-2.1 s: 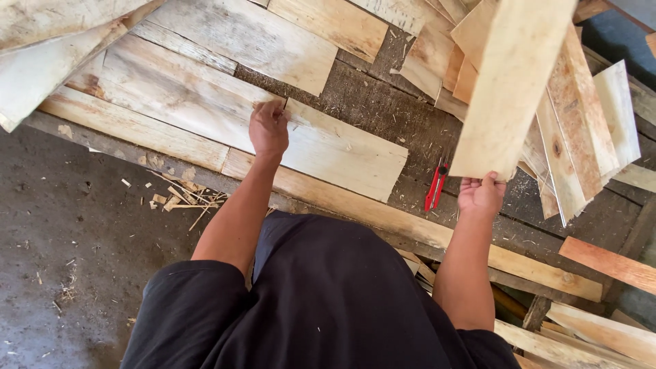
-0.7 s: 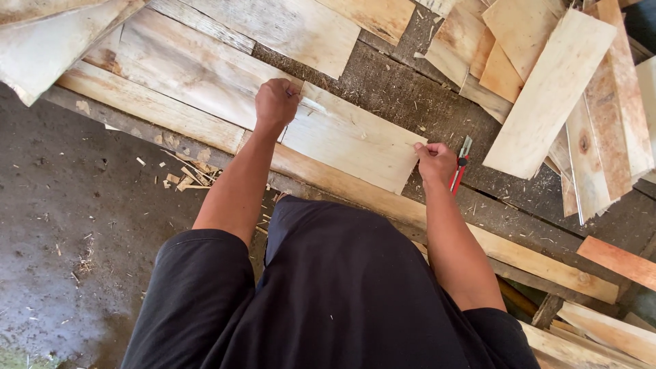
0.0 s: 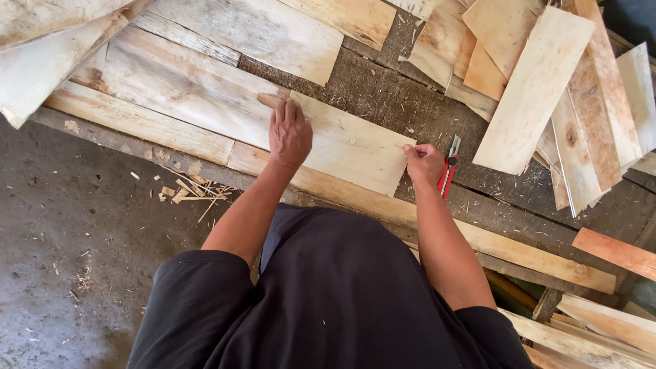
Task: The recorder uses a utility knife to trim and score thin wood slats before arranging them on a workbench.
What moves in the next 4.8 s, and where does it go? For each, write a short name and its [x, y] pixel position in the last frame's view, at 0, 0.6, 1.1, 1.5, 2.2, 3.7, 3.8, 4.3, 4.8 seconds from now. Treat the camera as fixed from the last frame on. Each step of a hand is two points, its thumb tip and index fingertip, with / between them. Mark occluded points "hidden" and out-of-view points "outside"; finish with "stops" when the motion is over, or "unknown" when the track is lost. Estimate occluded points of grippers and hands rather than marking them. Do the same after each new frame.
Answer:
long pale tan wood slat: [534, 90] [534, 90] [524, 86] [520, 86] [395, 91] [391, 102] [390, 102] [396, 99] [390, 112]
left hand: [305, 119]/[296, 100] [311, 124]/[307, 99] [306, 125]/[307, 99] [307, 125]/[307, 101] [313, 122]/[313, 91] [316, 129]/[325, 93] stops
right hand: [406, 146]/[413, 150] [441, 132]/[459, 131] [470, 130]/[539, 115] [473, 137]/[548, 114] [422, 144]/[432, 77] [469, 118]/[460, 118] [469, 116]/[460, 114] [482, 107]/[475, 103] [458, 126]/[457, 125]

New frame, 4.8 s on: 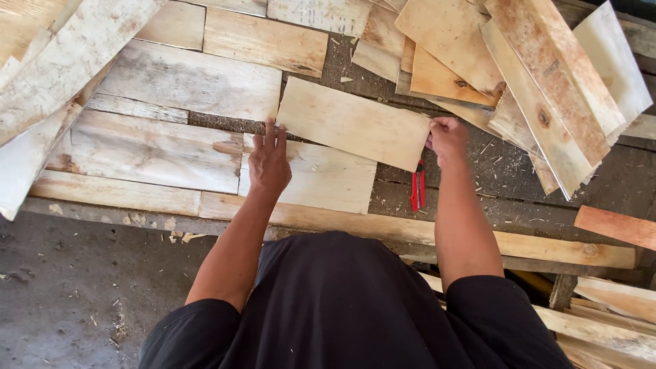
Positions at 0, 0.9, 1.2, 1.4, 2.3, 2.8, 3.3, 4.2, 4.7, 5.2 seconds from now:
long pale tan wood slat: [354, 123] [351, 116] [351, 116] [351, 116] [351, 116] [351, 116] [353, 111] stops
red utility knife: [418, 181] [418, 181] [418, 181] [418, 181] [418, 181] [418, 181] [418, 181] [418, 181] [419, 179] [431, 172]
right hand: [430, 122]/[429, 121] [421, 105]/[444, 73] [431, 93]/[436, 60] [437, 91]/[439, 59] [431, 92]/[435, 58] [432, 108]/[439, 100] [427, 122]/[431, 117] [439, 128]/[442, 121] [415, 175]/[432, 169] [427, 181]/[439, 176]

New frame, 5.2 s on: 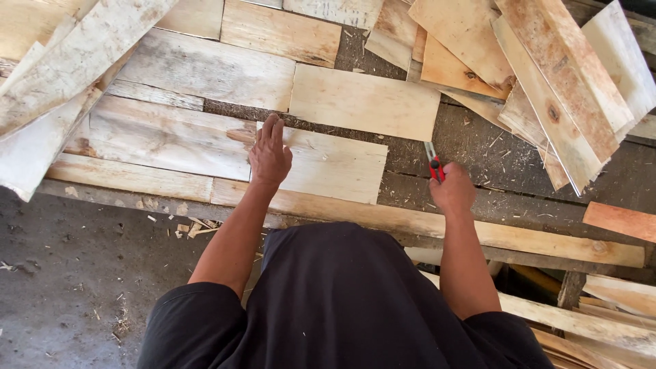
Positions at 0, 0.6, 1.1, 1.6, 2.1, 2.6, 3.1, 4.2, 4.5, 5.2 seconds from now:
long pale tan wood slat: [364, 101] [364, 101] [358, 101] [373, 123] [348, 67] [329, 66] [340, 135] [306, 107] [310, 104] [306, 100]
red utility knife: [436, 167] [441, 151] [437, 171] [431, 199] [431, 199] [431, 199] [431, 199] [437, 173] [442, 171] [373, 116]
left hand: [285, 148]/[280, 120] [295, 149]/[288, 132] [313, 177]/[310, 155] [313, 176]/[307, 154] [330, 145]/[332, 133] [305, 139]/[310, 128] [286, 158]/[295, 144] [294, 131]/[290, 117] [296, 131]/[283, 114] [320, 170]/[323, 119]
right hand: [431, 180]/[444, 175] [437, 152]/[449, 146] [424, 112]/[439, 108] [444, 146]/[442, 148] [365, 161]/[365, 156] [375, 151]/[369, 141] [387, 121]/[379, 111] [431, 184]/[456, 167] [435, 187]/[449, 180] [377, 136]/[384, 107]

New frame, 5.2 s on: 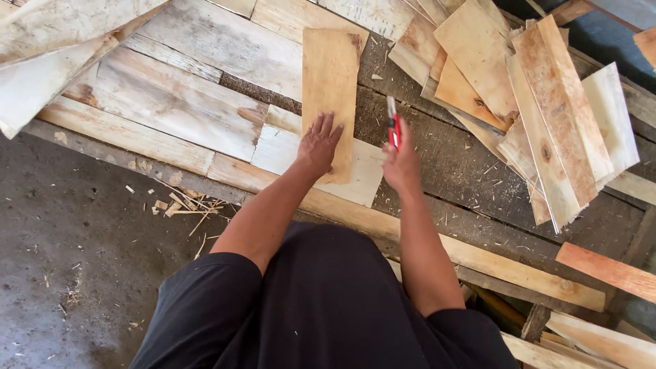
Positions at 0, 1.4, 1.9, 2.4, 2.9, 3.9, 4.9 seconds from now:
red utility knife: [395, 127] [356, 56] [358, 67] [360, 87] [361, 103] [362, 140] [361, 172]
left hand: [329, 172]/[341, 123] [330, 151]/[341, 127] [331, 150]/[343, 128] [331, 152]/[344, 127] [332, 162]/[345, 124] stops
right hand: [392, 147]/[403, 122] [359, 89]/[362, 57] [361, 98]/[365, 67] [364, 115]/[366, 86] [364, 131]/[367, 100] [364, 166]/[367, 137] [365, 199]/[368, 171]

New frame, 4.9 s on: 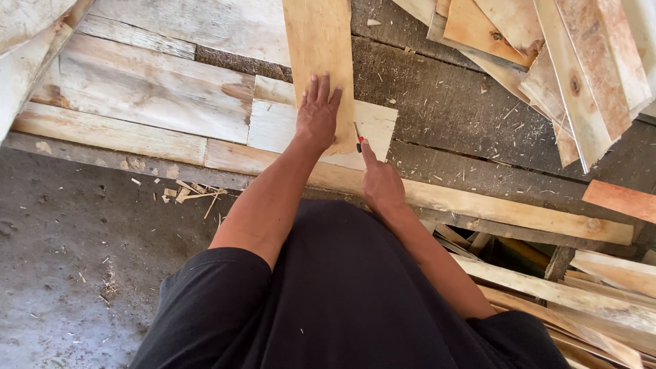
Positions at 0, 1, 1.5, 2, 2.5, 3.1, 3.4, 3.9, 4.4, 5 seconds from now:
red utility knife: [360, 142] [371, 145] [348, 15] [346, 9] [346, 12] [345, 20] [348, 30] [351, 61] [351, 84] [359, 100]
right hand: [368, 171]/[368, 139] [379, 166]/[374, 137] [350, 36]/outside [350, 29]/outside [351, 32]/outside [353, 42]/[350, 6] [353, 51]/[352, 13] [356, 77]/[356, 39] [357, 103]/[356, 67] [370, 117]/[364, 83]

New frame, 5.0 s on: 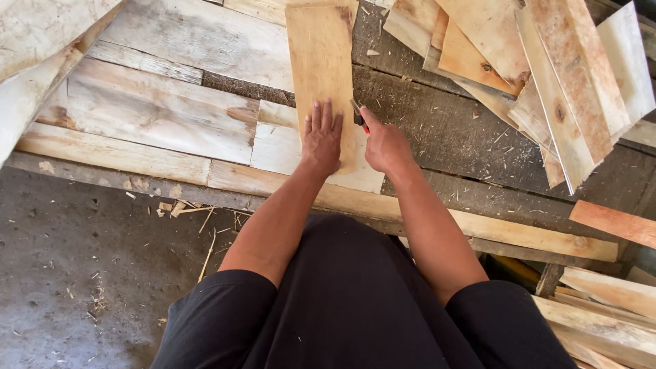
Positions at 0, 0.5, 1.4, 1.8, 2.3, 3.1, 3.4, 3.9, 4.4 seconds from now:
red utility knife: [361, 120] [354, 47] [350, 41] [352, 58] [353, 86] [353, 106] [356, 124] [356, 146] [358, 169]
right hand: [371, 136]/[366, 104] [356, 62]/[361, 27] [359, 64]/[356, 24] [360, 79]/[357, 42] [361, 102]/[358, 68] [364, 133]/[360, 102] [364, 145]/[362, 115] [364, 166]/[363, 136] [368, 190]/[364, 159]

